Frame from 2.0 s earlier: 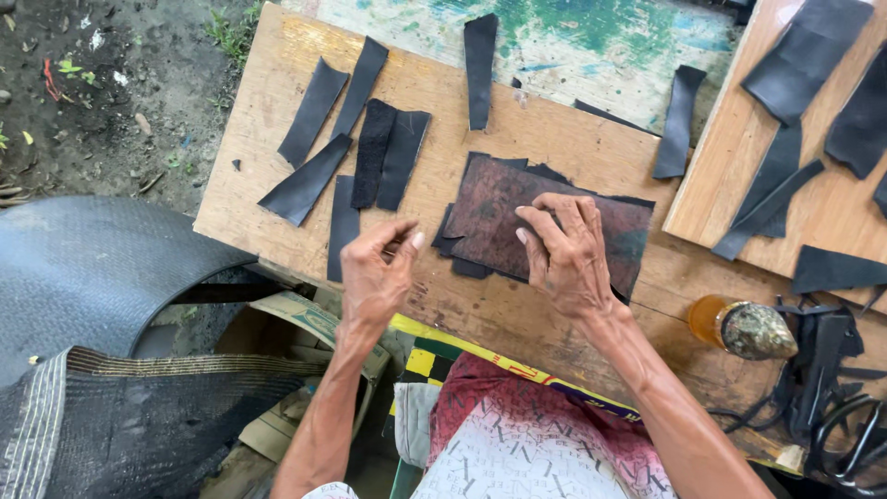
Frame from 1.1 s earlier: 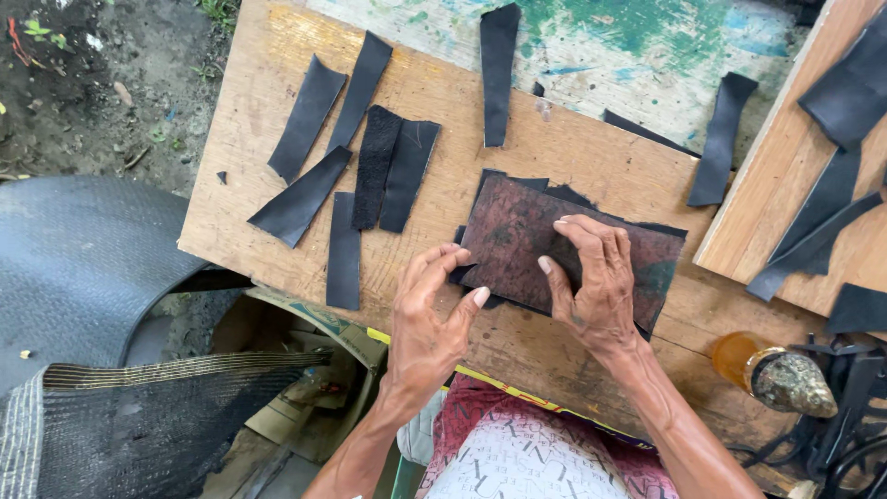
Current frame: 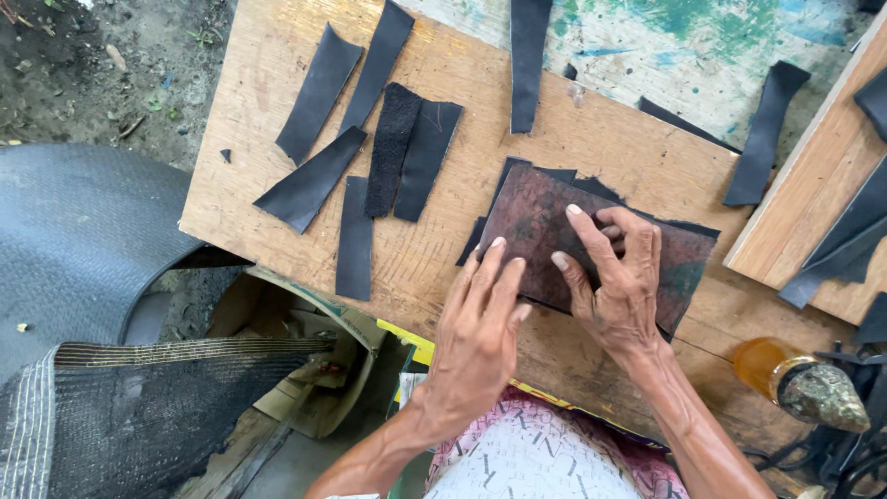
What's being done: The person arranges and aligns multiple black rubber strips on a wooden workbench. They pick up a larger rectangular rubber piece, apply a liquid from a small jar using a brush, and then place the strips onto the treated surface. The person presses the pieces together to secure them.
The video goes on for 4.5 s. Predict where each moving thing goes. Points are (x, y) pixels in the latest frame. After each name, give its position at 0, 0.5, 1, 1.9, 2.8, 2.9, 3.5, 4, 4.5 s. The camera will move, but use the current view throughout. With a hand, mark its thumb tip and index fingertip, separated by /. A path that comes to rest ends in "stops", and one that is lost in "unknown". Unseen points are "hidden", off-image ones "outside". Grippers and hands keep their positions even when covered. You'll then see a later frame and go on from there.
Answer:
reddish-brown rectangular template sheet: (596, 249) (588, 251) (574, 241) (569, 236) (580, 234) (579, 233) (571, 236) (578, 251) (583, 250)
left hand: (522, 307)/(516, 259) (520, 323)/(533, 277) (537, 323)/(547, 267) (528, 317)/(506, 255) (559, 344)/(537, 264) (556, 342)/(533, 262) (523, 253)/(539, 216) (566, 282)/(607, 240) (570, 280)/(618, 238)
right hand: (555, 255)/(573, 213) (551, 254)/(563, 209) (554, 258)/(558, 209) (540, 263)/(554, 208) (541, 255)/(551, 204) (540, 255)/(549, 203) (546, 244)/(553, 196) (673, 355)/(705, 329) (670, 353)/(719, 314)

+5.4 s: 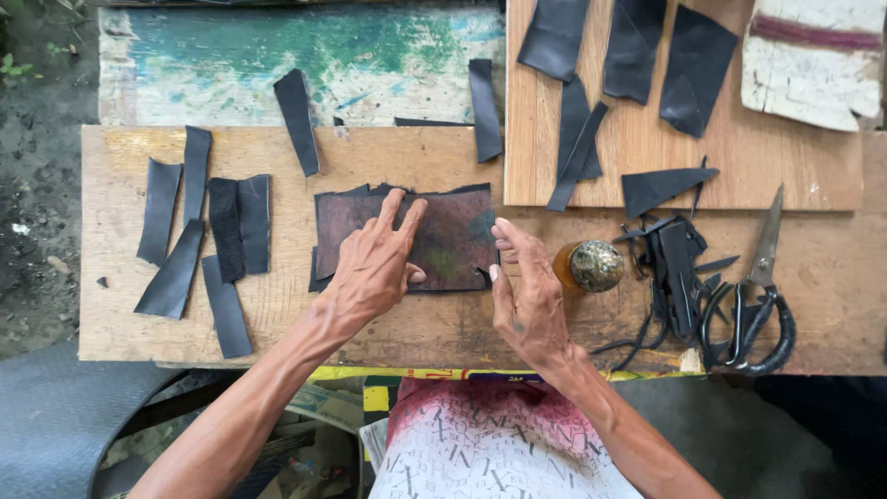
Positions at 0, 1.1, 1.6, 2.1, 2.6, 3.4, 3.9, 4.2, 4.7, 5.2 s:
reddish-brown rectangular template sheet: (407, 240) (492, 345) (463, 364) stops
small glass glue jar: (579, 265) (579, 265) (579, 265) (555, 235) (555, 261) (530, 304) (542, 258) (523, 253) stops
glue-crusted jar lid: (596, 265) (596, 265) (596, 265) (561, 232) (576, 251) (588, 260) (596, 266) (560, 264) stops
left hand: (419, 276)/(419, 198) (272, 262)/(254, 243) (380, 250)/(371, 220) (540, 257)/(548, 184) (566, 287)/(552, 208) (548, 358)/(552, 300) (564, 282)/(549, 220) (394, 217)/(384, 192) (340, 228)/(300, 213) (313, 229)/(272, 204)
right hand: (496, 272)/(502, 225) (562, 327)/(583, 293) (592, 304)/(636, 227) (539, 252)/(566, 187) (561, 263)/(597, 211) (697, 278)/(672, 240) (577, 273)/(621, 210) (575, 275)/(540, 246) (595, 284)/(565, 267) (596, 282)/(564, 265)

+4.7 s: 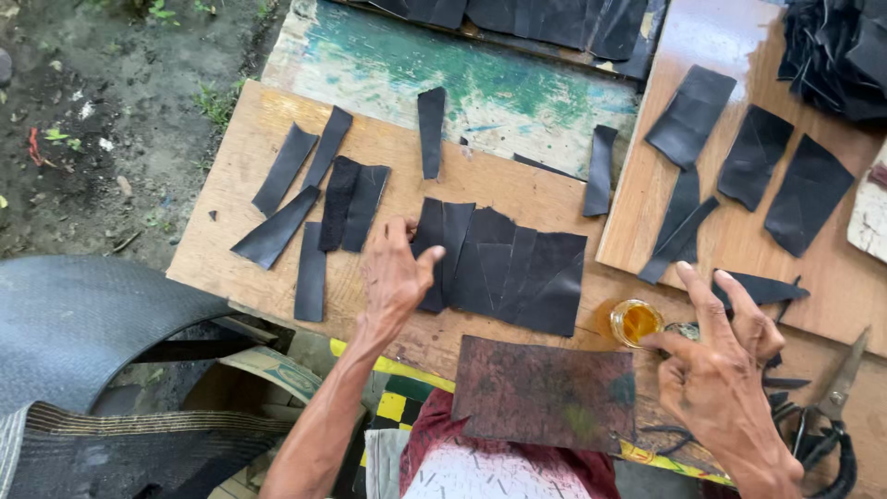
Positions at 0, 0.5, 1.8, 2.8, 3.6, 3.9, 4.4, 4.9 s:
black rectangular patchwork panel: (518, 272) (518, 272) (526, 273) (531, 241) (526, 229) (537, 233) (518, 217) (520, 217)
black stepped rubber strip: (428, 254) (410, 247) (397, 245) stops
left hand: (437, 247)/(410, 222) (414, 239)/(389, 207) (511, 246)/(514, 227) (543, 298)/(545, 300) (539, 283)/(537, 285) (546, 291)/(544, 295) (540, 267)/(527, 276) (541, 267)/(531, 275)
right hand: (674, 367)/(648, 343) (676, 366)/(647, 341) (677, 358)/(646, 336) (638, 268)/(669, 216) (635, 286)/(638, 236) (676, 252)/(678, 205) (612, 298)/(619, 256) (612, 302)/(620, 262)

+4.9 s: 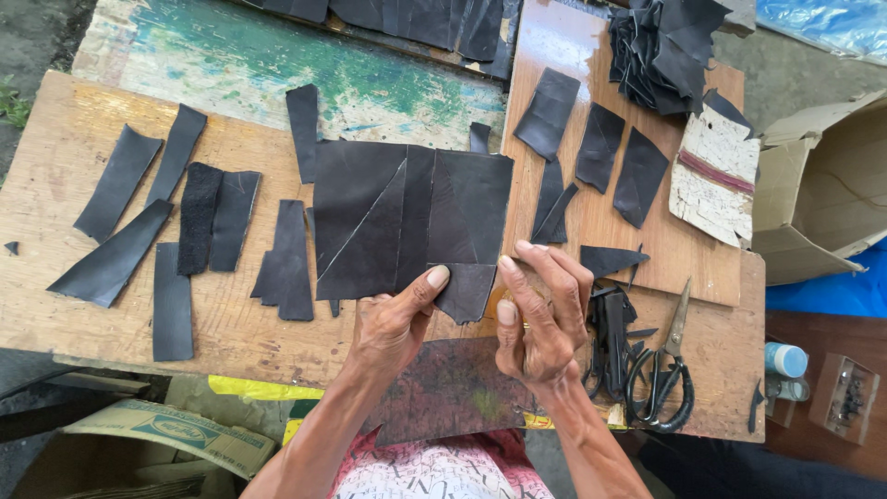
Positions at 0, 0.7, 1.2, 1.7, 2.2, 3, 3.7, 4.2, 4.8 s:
black rectangular patchwork panel: (413, 226) (399, 211) (386, 201) (387, 200) (421, 240) (367, 227) (426, 242) (410, 228) (422, 236)
left hand: (432, 277)/(423, 286) (444, 269)/(445, 256) (433, 260)/(425, 240) (425, 257)/(426, 250) (432, 299)/(440, 286) (389, 284)/(387, 273) (437, 301)/(439, 290) (428, 281)/(422, 285) (436, 299)/(434, 298)
right hand: (502, 296)/(504, 261) (505, 318)/(501, 245) (496, 331)/(493, 269) (500, 328)/(490, 277) (527, 256)/(525, 183) (556, 349)/(528, 329) (534, 272)/(542, 199) (499, 318)/(500, 259) (544, 263)/(536, 207)

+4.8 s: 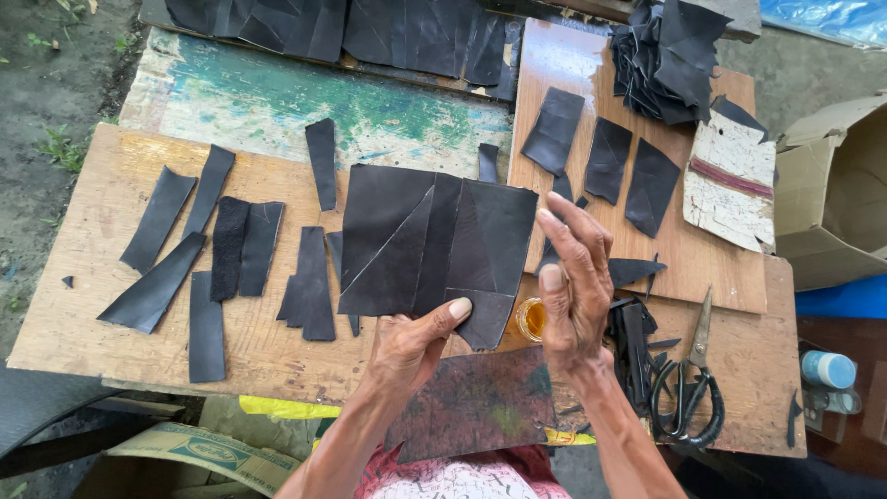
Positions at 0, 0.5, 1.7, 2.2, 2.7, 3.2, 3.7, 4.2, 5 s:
black rectangular patchwork panel: (437, 249) (438, 247) (388, 229) (380, 226) (376, 225) (386, 247) (431, 260) (442, 262) (406, 232)
left hand: (452, 309)/(451, 309) (451, 309)/(450, 312) (429, 278)/(429, 269) (426, 268)/(425, 261) (418, 277)/(406, 254) (422, 302)/(398, 264) (443, 315)/(440, 288) (454, 311)/(452, 311) (431, 281)/(423, 258)
right hand: (549, 269)/(540, 215) (554, 257)/(547, 197) (529, 298)/(484, 246) (510, 321)/(477, 263) (520, 352)/(494, 326) (579, 363)/(552, 345) (546, 309)/(556, 254) (531, 293)/(553, 225) (523, 343)/(508, 319)

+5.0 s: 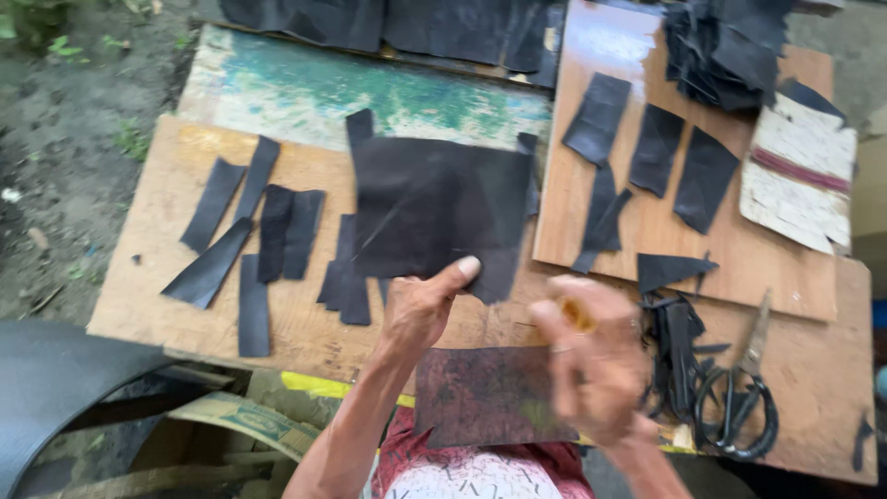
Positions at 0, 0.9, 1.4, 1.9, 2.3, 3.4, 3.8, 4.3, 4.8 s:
black rectangular patchwork panel: (441, 216) (473, 139) (465, 129) (482, 126) stops
black triangular rubber strip: (383, 291) (383, 291) (383, 291) (383, 291) (383, 291) (399, 254) (394, 264) (523, 258) (562, 262)
black tapered rubber strip: (359, 129) (361, 152) (362, 152) (358, 152) (335, 127) (277, 177) stops
left hand: (466, 266)/(460, 243) (383, 163)/(342, 121) (348, 158)/(339, 131) (361, 163)/(343, 137) (373, 200)/(352, 174) (400, 262)/(387, 224) (401, 265)/(391, 225) (512, 247)/(498, 201) (563, 298)/(560, 214)
right hand: (554, 332)/(537, 306) (522, 161)/(555, 119) (520, 152)/(553, 99) (525, 174)/(550, 114) (611, 271)/(596, 242) (622, 353)/(587, 333) (622, 359)/(582, 332) (614, 347)/(581, 332) (589, 267)/(610, 212)

